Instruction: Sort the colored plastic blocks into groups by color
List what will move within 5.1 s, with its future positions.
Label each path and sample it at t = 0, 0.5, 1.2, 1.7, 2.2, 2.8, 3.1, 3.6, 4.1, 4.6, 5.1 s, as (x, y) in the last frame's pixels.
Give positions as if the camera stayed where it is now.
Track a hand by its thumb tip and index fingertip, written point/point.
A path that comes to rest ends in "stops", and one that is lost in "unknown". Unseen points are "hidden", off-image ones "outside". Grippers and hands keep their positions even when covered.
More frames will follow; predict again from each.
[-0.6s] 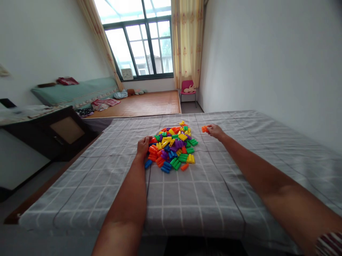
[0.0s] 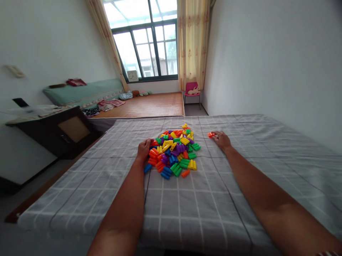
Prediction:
purple plastic block: (166, 159) (166, 159) (164, 167) (174, 152) (230, 136) (233, 135) (234, 135) stops
right hand: (212, 137)/(211, 133) (182, 154)/(181, 151) (167, 169)/(162, 165) (178, 151)/(174, 145) (233, 134)/(233, 134) (228, 137)/(232, 134) (230, 137)/(234, 134) (232, 136)/(235, 134) (234, 136)/(237, 134) (208, 132)/(206, 129) (182, 152)/(179, 144)

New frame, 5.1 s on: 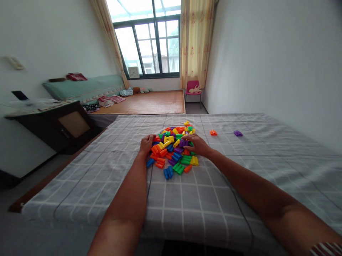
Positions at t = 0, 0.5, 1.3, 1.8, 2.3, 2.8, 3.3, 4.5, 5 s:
yellow plastic block: hidden (187, 136) (186, 137) (186, 137) (186, 137) (186, 137) (186, 137) (193, 139) (195, 139)
right hand: (184, 148)/(181, 140) (189, 139)/(186, 134) (214, 134)/(212, 132) (214, 133)/(212, 126) (234, 133)/(236, 131) (213, 131)/(212, 126) (209, 128)/(209, 124) (194, 141)/(194, 137) (197, 139)/(195, 137)

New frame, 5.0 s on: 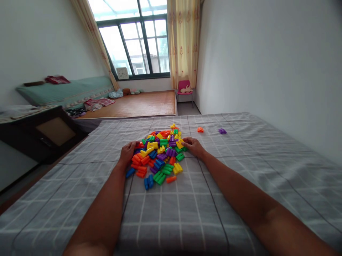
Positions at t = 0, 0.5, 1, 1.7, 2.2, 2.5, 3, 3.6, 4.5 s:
orange plastic block: hidden hidden hidden (139, 158) (140, 159) (155, 149) (206, 131) (210, 130) (202, 128)
right hand: (181, 144)/(181, 142) (182, 144)/(181, 142) (181, 145)/(181, 144) (177, 148)/(176, 147) (138, 164)/(131, 161) (156, 151)/(155, 149) (206, 128)/(208, 134) (205, 131)/(208, 128) (200, 131)/(201, 126)

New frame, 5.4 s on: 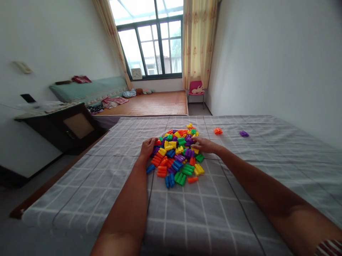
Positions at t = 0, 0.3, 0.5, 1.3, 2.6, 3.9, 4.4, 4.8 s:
orange plastic block: (183, 133) (183, 133) (183, 133) (180, 130) (200, 135) (229, 134) (225, 134) (225, 134)
left hand: (156, 138)/(158, 139) (151, 137)/(154, 138) (151, 138)/(155, 139) (152, 137)/(155, 139) (170, 140)/(171, 137) (154, 141)/(156, 140) (154, 141)/(154, 140) (147, 140)/(148, 136)
right hand: (191, 148)/(189, 142) (191, 133)/(189, 133) (187, 133)/(187, 131) (179, 134)/(179, 129) (199, 139)/(197, 132) (227, 135)/(230, 134) (228, 133)/(228, 129) (194, 152)/(191, 149)

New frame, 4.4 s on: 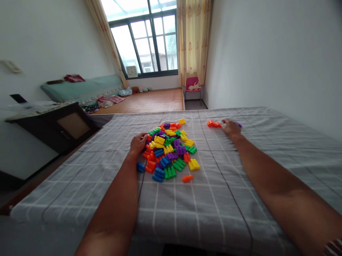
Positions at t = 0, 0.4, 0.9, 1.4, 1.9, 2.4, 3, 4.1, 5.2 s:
orange plastic block: (186, 157) (186, 157) (186, 156) (189, 143) (189, 143) (199, 128) (225, 124) (221, 125) (222, 126)
left hand: (147, 136)/(148, 135) (139, 134)/(141, 131) (139, 137)/(140, 134) (140, 137)/(142, 135) (140, 138)/(142, 135) (140, 138)/(143, 135) (141, 138)/(143, 136) stops
right hand: (222, 125)/(221, 121) (186, 144)/(183, 141) (186, 162)/(186, 155) (188, 150)/(184, 146) (186, 149)/(188, 148) (194, 129)/(196, 126) (226, 124)/(229, 124) (221, 127)/(216, 125) (175, 130)/(172, 128)

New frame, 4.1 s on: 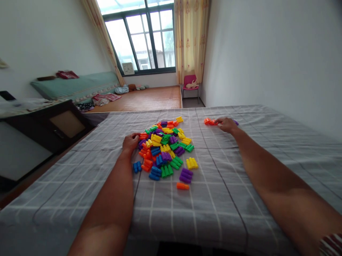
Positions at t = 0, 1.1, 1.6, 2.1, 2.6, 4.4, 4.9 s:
orange plastic block: hidden (171, 126) (200, 125) (206, 129) (199, 122) stops
orange plastic block: hidden hidden (148, 156) (148, 156) (148, 156) (150, 154) (205, 134)
right hand: (218, 125)/(213, 123) (172, 128)/(169, 126) (202, 128)/(202, 122) (207, 130)/(206, 128) (200, 124)/(199, 117) (146, 156)/(144, 155) (202, 130)/(202, 131)

